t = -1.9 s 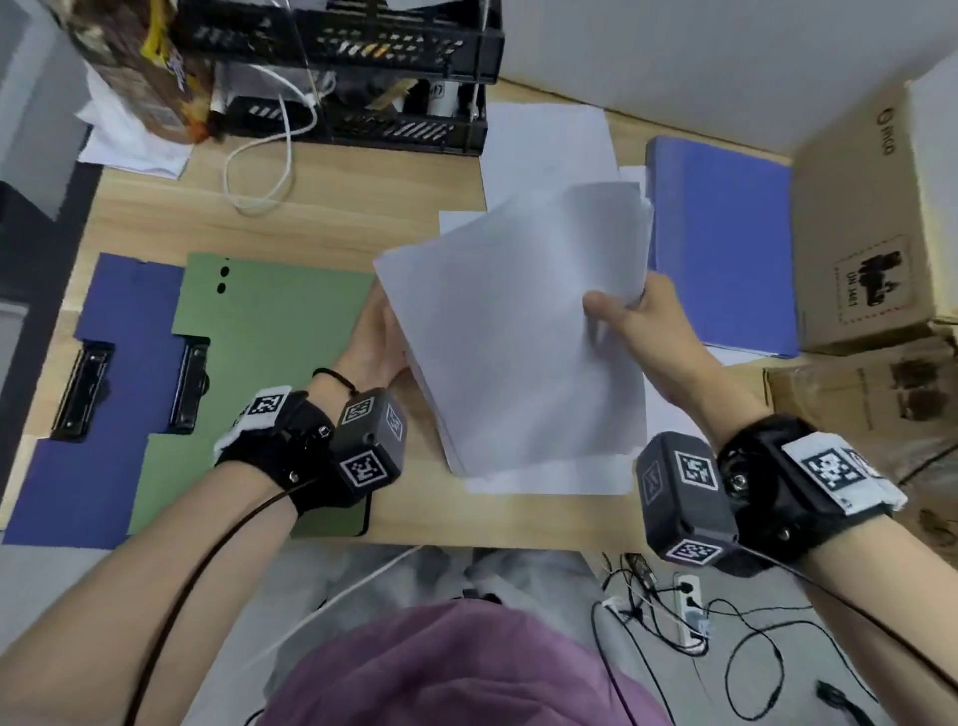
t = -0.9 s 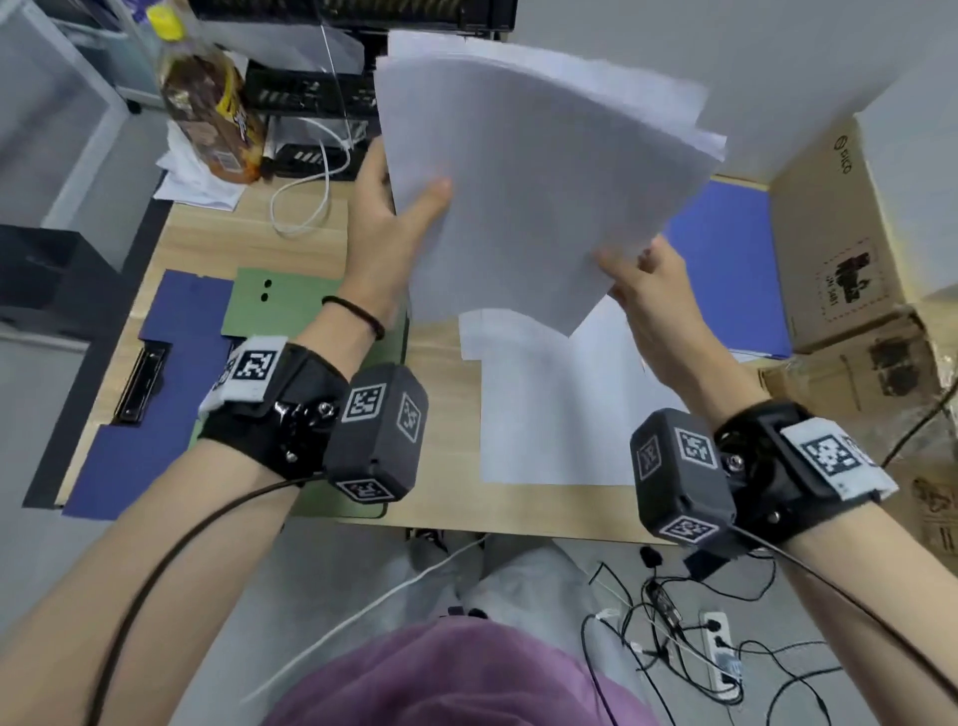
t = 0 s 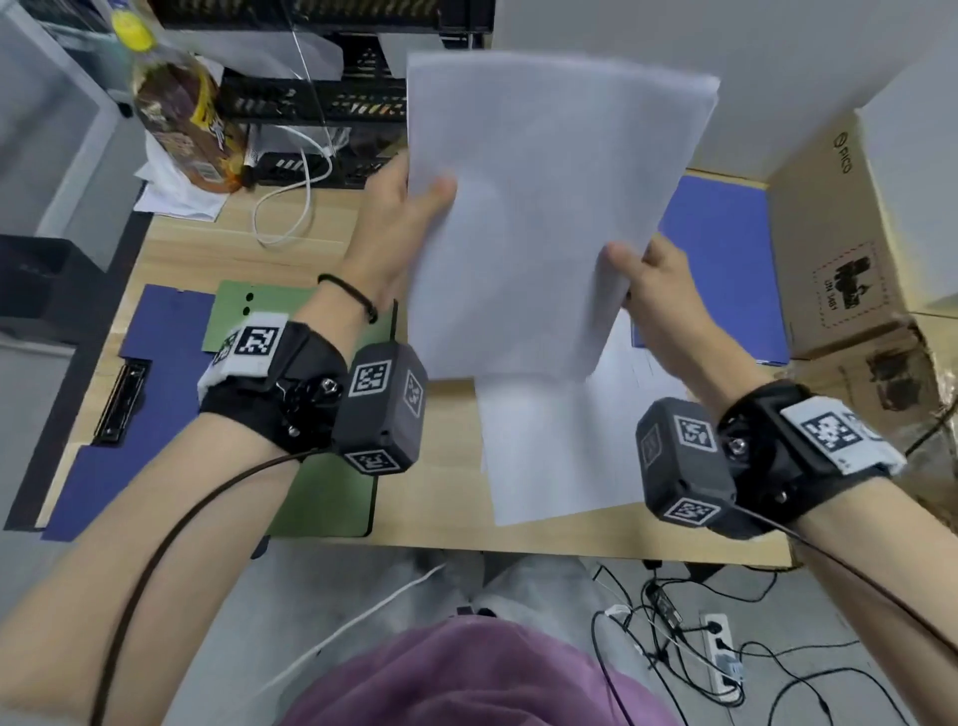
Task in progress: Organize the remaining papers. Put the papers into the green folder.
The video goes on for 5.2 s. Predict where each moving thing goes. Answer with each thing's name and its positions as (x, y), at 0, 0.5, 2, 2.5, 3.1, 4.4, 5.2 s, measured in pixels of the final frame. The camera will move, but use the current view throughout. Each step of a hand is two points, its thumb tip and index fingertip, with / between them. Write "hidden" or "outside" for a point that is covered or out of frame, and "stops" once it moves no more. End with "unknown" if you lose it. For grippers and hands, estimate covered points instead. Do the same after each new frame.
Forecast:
stack of white papers: (539, 213) (518, 229) (497, 306) (530, 329) (483, 274) (326, 408) (447, 358)
green clip folder: (299, 337) (299, 337) (299, 337) (299, 337) (299, 337) (222, 391) (345, 356)
left hand: (457, 189)/(458, 159) (445, 229)/(452, 219) (411, 316)/(407, 281) (449, 323)/(448, 295) (411, 299)/(423, 298) (236, 458)/(219, 428) (322, 397)/(321, 370)
right hand: (603, 256)/(588, 239) (572, 287)/(566, 292) (577, 339)/(571, 311) (598, 362)/(603, 338) (568, 335)/(565, 320) (368, 408)/(365, 407) (475, 378)/(466, 378)

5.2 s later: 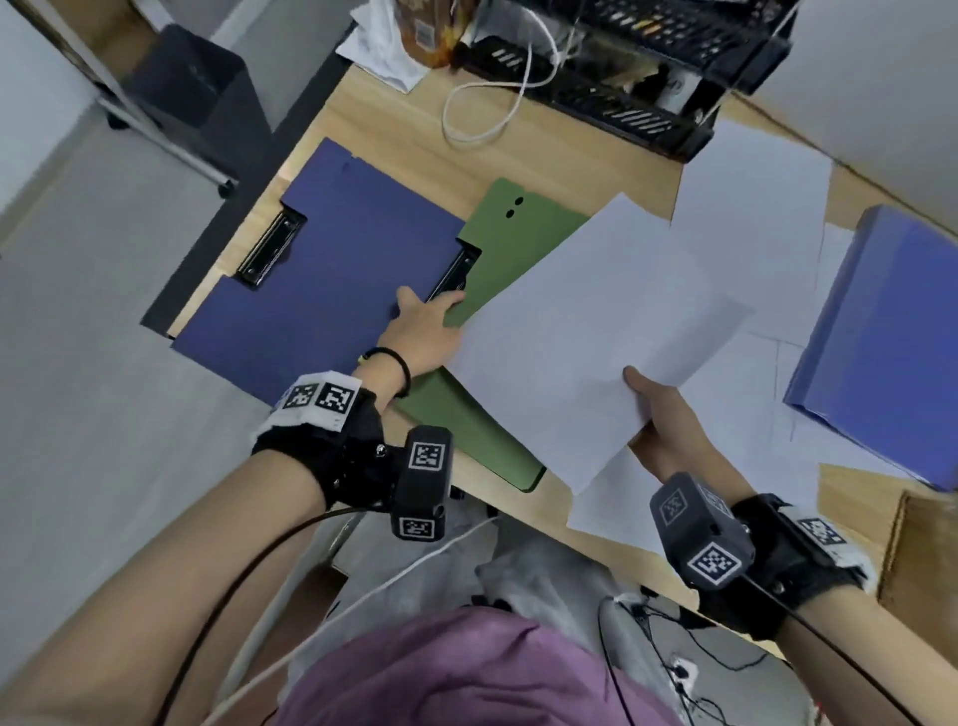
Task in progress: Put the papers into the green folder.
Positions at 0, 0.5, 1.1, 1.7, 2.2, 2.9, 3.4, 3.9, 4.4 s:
stack of white papers: (596, 337) (685, 392) (743, 389) (511, 247) (520, 346) (696, 382) (698, 378) (684, 367) (657, 380)
green clip folder: (494, 292) (614, 310) (619, 318) (540, 410) (428, 274) (556, 288) (549, 275) (536, 282) (502, 295)
left hand: (454, 323)/(458, 294) (559, 323)/(556, 326) (566, 339)/(569, 353) (439, 274)/(474, 286) (349, 320)/(355, 280) (584, 338)/(556, 309) (567, 333)/(552, 301) (565, 333)/(552, 310) (560, 337)/(555, 317)
right hand: (619, 370)/(607, 365) (688, 425)/(669, 430) (754, 412)/(734, 401) (553, 298)/(532, 300) (567, 361)/(560, 370) (696, 398)/(676, 416) (695, 391)/(673, 407) (688, 377)/(669, 389) (673, 400)/(662, 391)

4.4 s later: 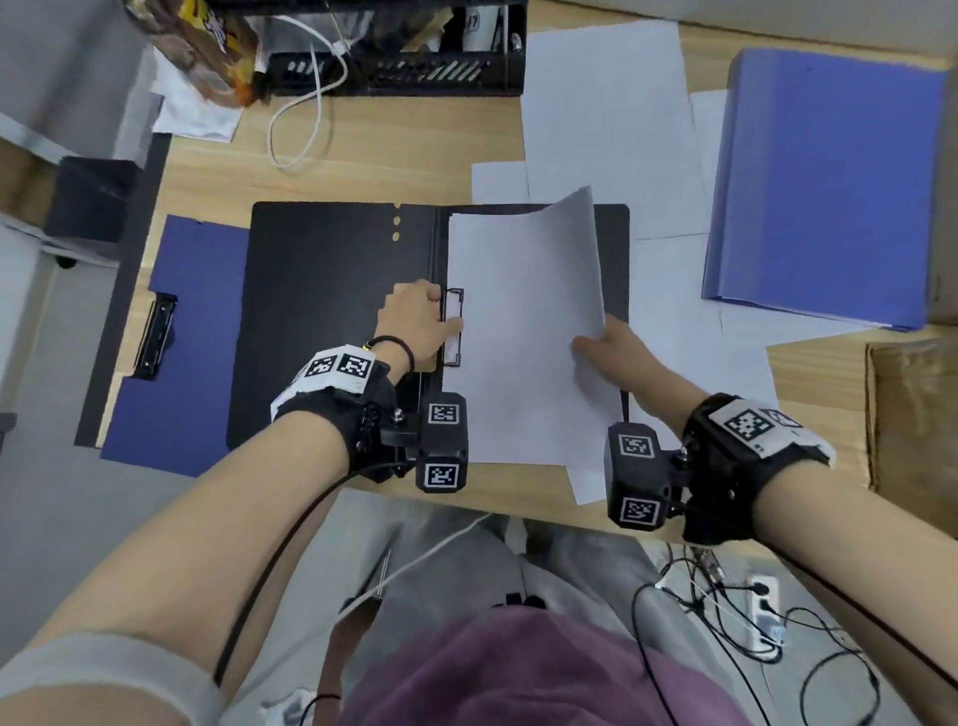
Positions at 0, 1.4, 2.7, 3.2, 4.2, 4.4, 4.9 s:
stack of white papers: (528, 332) (470, 406) hidden hidden hidden hidden hidden
green clip folder: (374, 299) (398, 271) (522, 305) (490, 297) (637, 122) (662, 121) (776, 108)
left hand: (451, 318)/(445, 299) (356, 258)/(408, 270) (452, 289)/(420, 274) (439, 245)/(437, 277) (518, 134)/(547, 161) (536, 163)/(564, 203) (529, 215)/(539, 224)
right hand: (579, 341)/(573, 334) (429, 234)/(398, 292) (619, 321)/(612, 312) (578, 326)/(584, 320) (644, 263)/(632, 242) (683, 246)/(662, 235) (737, 237)/(727, 227)

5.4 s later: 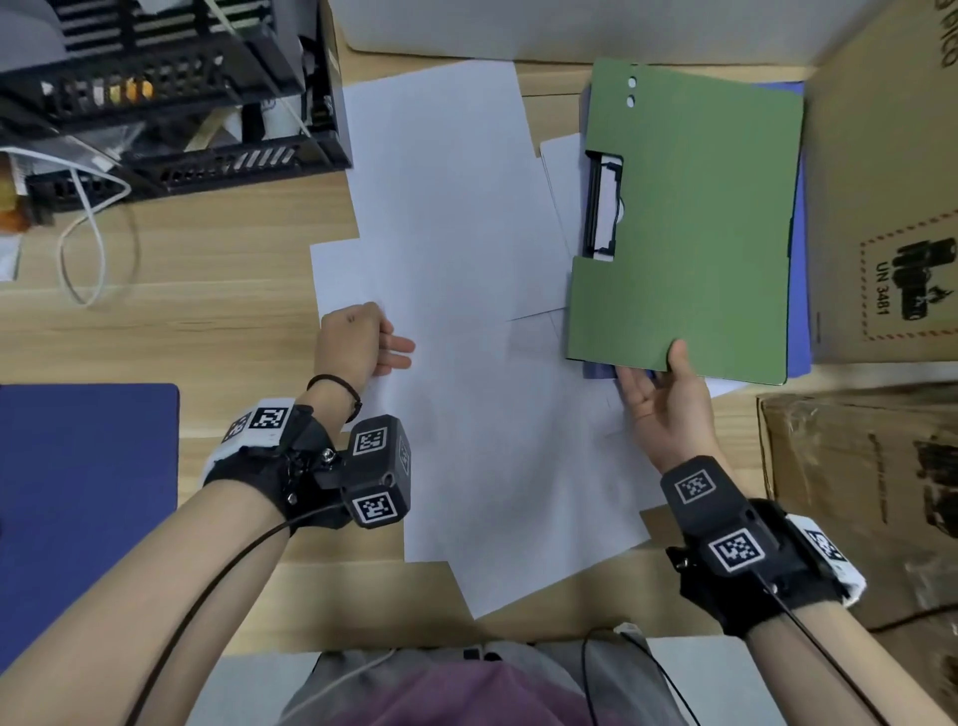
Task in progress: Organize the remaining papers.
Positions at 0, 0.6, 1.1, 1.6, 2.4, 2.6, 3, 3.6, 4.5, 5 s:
green clip folder: (689, 222) (672, 256) stops
loose white paper sheets: (479, 344) (416, 452) (252, 578) (273, 561) (360, 452) (369, 443) (349, 477) (357, 501) (374, 433) (298, 488)
left hand: (376, 324)/(390, 331) (365, 383)/(376, 384) (263, 471)/(276, 464) (224, 450)/(228, 415) (346, 407)/(329, 376) (352, 400)/(335, 374) (327, 407)/(310, 378) (389, 418)/(369, 354) (458, 410)/(479, 360) (414, 436)/(432, 399)
right hand: (676, 341)/(648, 340) (568, 454)/(598, 418) (430, 521)/(474, 490) (487, 436)/(515, 396) (501, 328)/(530, 291) (490, 358)/(519, 313) (451, 443)/(476, 393) (529, 371)/(528, 331) (549, 350)/(550, 342) (518, 365)/(529, 353)

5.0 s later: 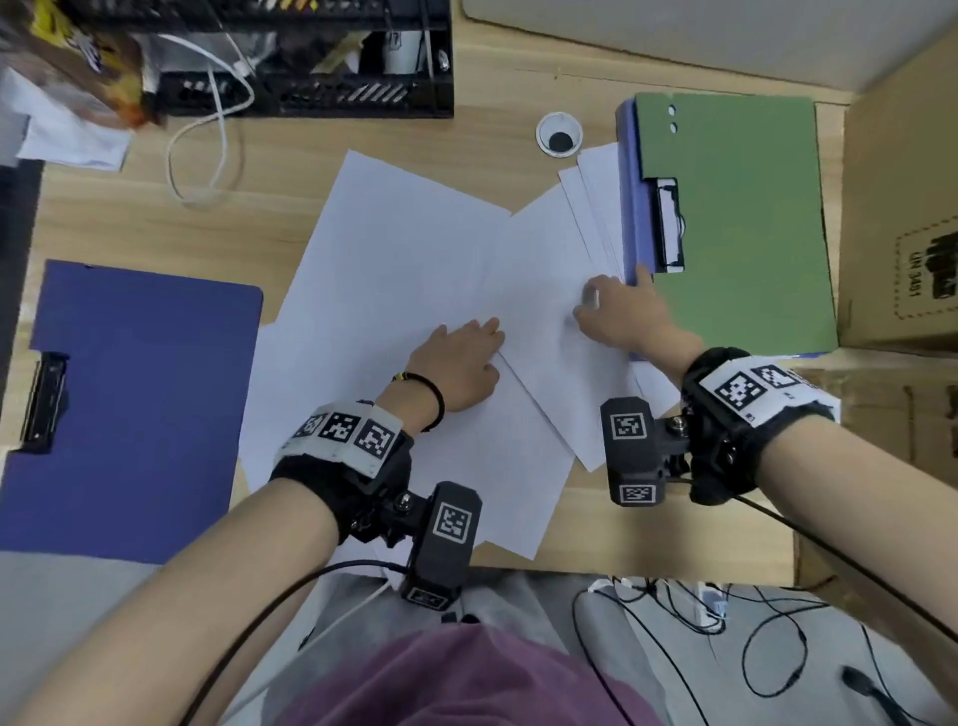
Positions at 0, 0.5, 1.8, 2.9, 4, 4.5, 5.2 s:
green clip folder: (737, 225) (737, 225) (737, 225) (750, 210) (759, 199) (761, 193) (739, 209)
stack of blue folders: (635, 202) (635, 202) (635, 202) (655, 215) (682, 185) (686, 172) (645, 207)
loose white paper sheets: (427, 352) (457, 317) (448, 330) (464, 360) (489, 369) (489, 378) (464, 368)
left hand: (486, 360)/(501, 334) (548, 331)/(562, 288) (557, 348)/(567, 302) (596, 212)/(567, 180) (666, 205)/(631, 211) (670, 221)/(662, 217) (622, 259)/(606, 263)
right hand: (588, 310)/(593, 305) (607, 308)/(601, 291) (615, 314)/(613, 303) (634, 285)/(692, 207) (686, 277)/(684, 223) (696, 258)/(704, 218) (633, 258)/(679, 208)

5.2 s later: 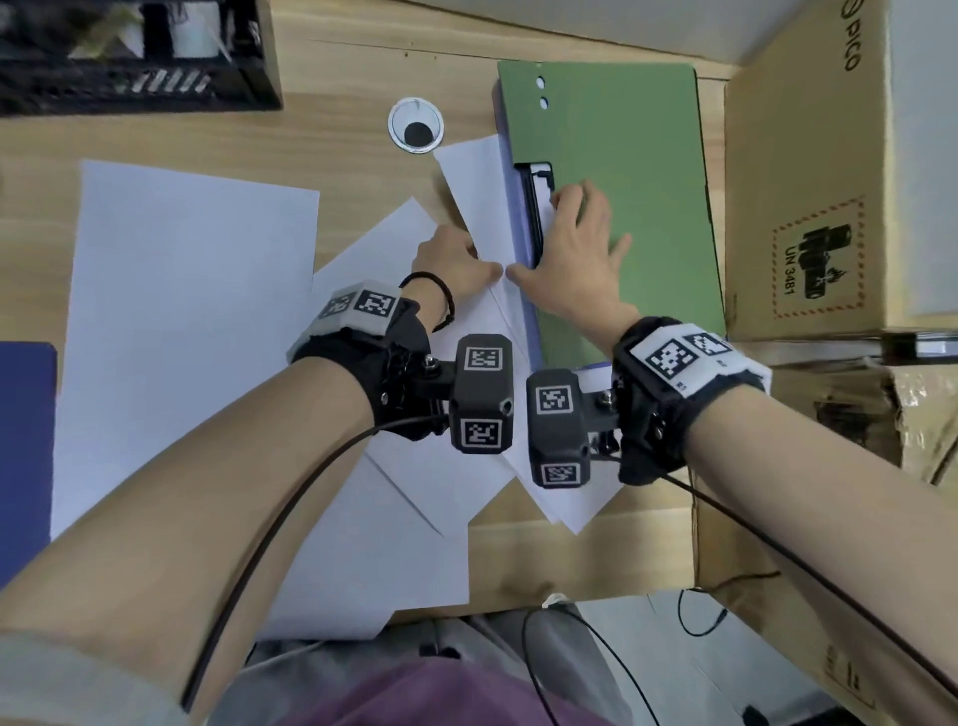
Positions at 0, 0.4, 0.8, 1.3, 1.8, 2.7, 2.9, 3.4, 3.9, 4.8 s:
green clip folder: (617, 207) (616, 198) (629, 174) (650, 155) (638, 162) (616, 209) stops
stack of blue folders: (516, 210) (515, 208) (550, 176) (581, 159) (559, 156) (502, 241) (488, 291) stops
loose white paper sheets: (329, 412) (327, 410) (346, 396) (356, 383) (339, 342) (325, 391) (323, 408) (295, 442) (301, 440) (338, 434)
left hand: (498, 269)/(482, 274) (501, 270)/(466, 269) (471, 275)/(451, 271) (385, 257)/(362, 161) (476, 297)/(506, 263) (402, 308)/(430, 262) (186, 295)/(183, 255) (160, 405)/(148, 374) (172, 429)/(154, 409) (215, 359)/(180, 337)
right hand: (509, 268)/(554, 208) (502, 278)/(539, 194) (555, 247)/(576, 187) (587, 229)/(610, 179) (571, 233)/(587, 186) (537, 282)/(533, 261) (482, 356)/(497, 334) (424, 430)/(467, 393) (425, 430)/(468, 409) (440, 390)/(453, 379)

